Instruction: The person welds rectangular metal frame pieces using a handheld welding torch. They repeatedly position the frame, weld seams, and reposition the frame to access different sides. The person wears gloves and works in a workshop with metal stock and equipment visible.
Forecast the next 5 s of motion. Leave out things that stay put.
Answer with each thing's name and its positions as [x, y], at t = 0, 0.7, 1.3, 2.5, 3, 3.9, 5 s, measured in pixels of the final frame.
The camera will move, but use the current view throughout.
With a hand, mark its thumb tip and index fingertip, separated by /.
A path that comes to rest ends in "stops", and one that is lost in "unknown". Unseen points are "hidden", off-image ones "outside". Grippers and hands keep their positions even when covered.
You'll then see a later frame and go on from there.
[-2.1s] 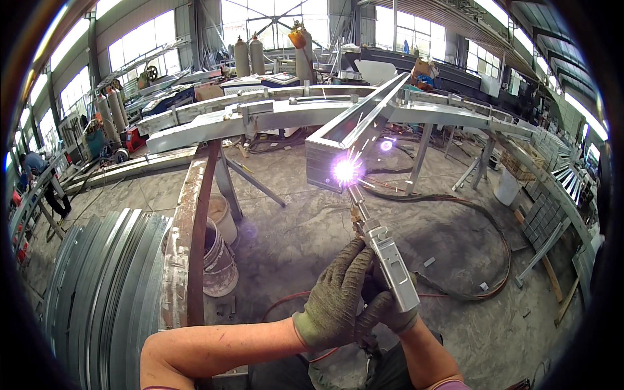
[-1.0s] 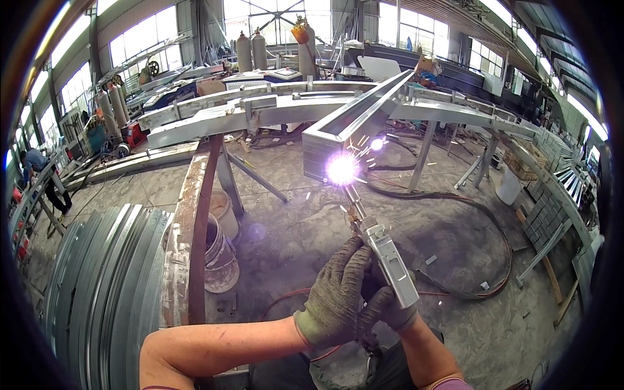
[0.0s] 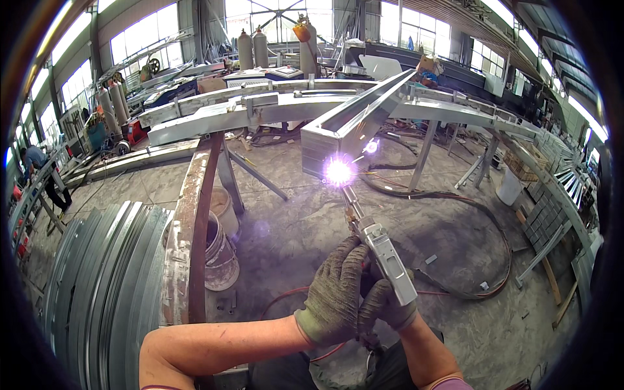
handheld welding torch: [383, 251] [382, 251] [380, 251] [367, 249] [385, 248] [434, 235] hidden
left hand: [384, 287]/[366, 242] [384, 285]/[365, 243] [384, 285]/[362, 243] [374, 276]/[356, 243] [381, 289]/[370, 246] [393, 327]/[381, 292] [477, 222]/[445, 215]
right hand: [361, 285]/[366, 275] [361, 284]/[367, 278] [360, 284]/[366, 280] [354, 281]/[356, 276] [364, 276]/[370, 261] [414, 258]/[418, 249] unknown

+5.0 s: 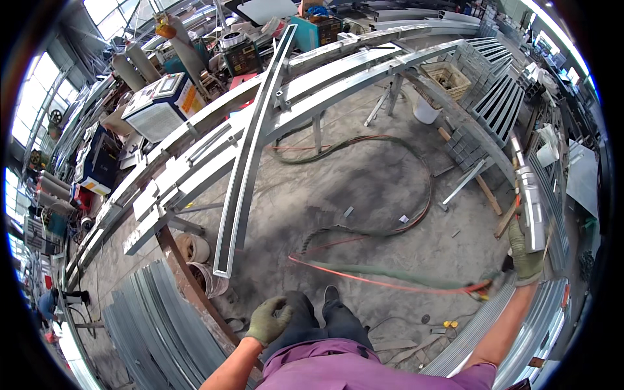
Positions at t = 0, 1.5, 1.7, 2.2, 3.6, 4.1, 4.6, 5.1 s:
handheld welding torch: [529, 198] [387, 162] [395, 149] [371, 138] [376, 110] [399, 106] [400, 112] [384, 115]
long rectangular metal frame: [252, 141] [269, 83] [273, 82] [286, 61] [298, 78] [318, 81] [313, 92] [318, 110]
left hand: [292, 310]/[285, 300] [266, 122]/[241, 120] [272, 115]/[248, 112] [273, 120]/[259, 118] [279, 108]/[265, 112] [289, 103]/[277, 104] [276, 102]/[274, 96] [268, 106]/[271, 98]
right hand: [514, 223]/[519, 212] [383, 174]/[390, 176] [387, 159]/[394, 160] [362, 146]/[369, 151] [369, 115]/[373, 116] [386, 112]/[390, 108] [388, 116]/[391, 116] [372, 114]/[379, 118]

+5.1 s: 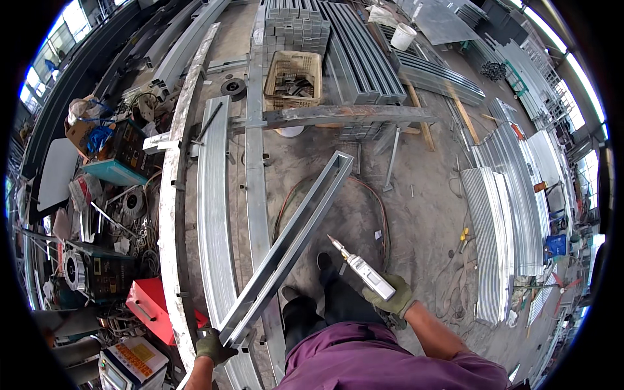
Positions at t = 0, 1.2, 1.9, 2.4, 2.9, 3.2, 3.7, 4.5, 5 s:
handheld welding torch: [367, 273] [385, 238] [410, 193] [403, 178] [407, 172] [404, 171] [387, 150] [343, 209] [319, 277]
long rectangular metal frame: [258, 292] [236, 279] [256, 272] [246, 273] [248, 279] [263, 280] [257, 266] stops
left hand: [238, 354]/[215, 335] [219, 335]/[200, 324] [308, 230]/[276, 208] [284, 227]/[267, 208] [284, 223]/[282, 217] [294, 222]/[285, 209] [304, 276]/[292, 277] outside/[266, 387] outside/[233, 389]
right hand: [364, 293]/[366, 282] [386, 258]/[385, 248] [411, 208]/[409, 199] [406, 190]/[404, 185] [410, 184]/[407, 178] [406, 185]/[403, 178] [389, 169]/[385, 164] [359, 231]/[353, 225] [332, 293]/[331, 282]

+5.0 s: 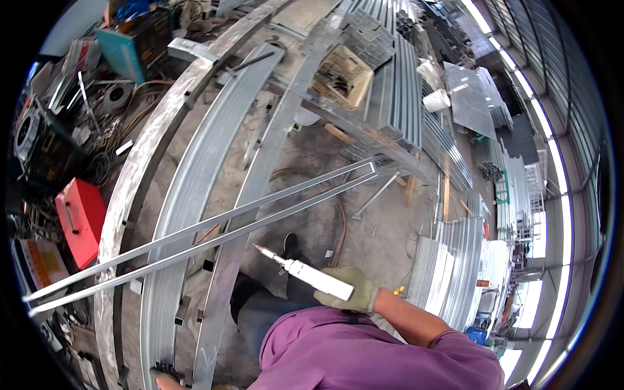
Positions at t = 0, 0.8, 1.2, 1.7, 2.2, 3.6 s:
handheld welding torch: [310, 275] [389, 227] [435, 221] [405, 244] [383, 217] [349, 100]
metal-handled hammer: [164, 374] [193, 321] [406, 203] [406, 222] [407, 210] [395, 220]
left hand: [119, 348]/[131, 350] [166, 326]/[168, 319] [399, 240]/[389, 238] [403, 246]/[401, 249] [383, 225]/[387, 223] [363, 122]/[346, 117]
right hand: [319, 297]/[320, 285] [385, 246]/[384, 234] [425, 232]/[426, 227] [427, 246]/[419, 243] [405, 204]/[404, 209] [389, 224]/[388, 226]

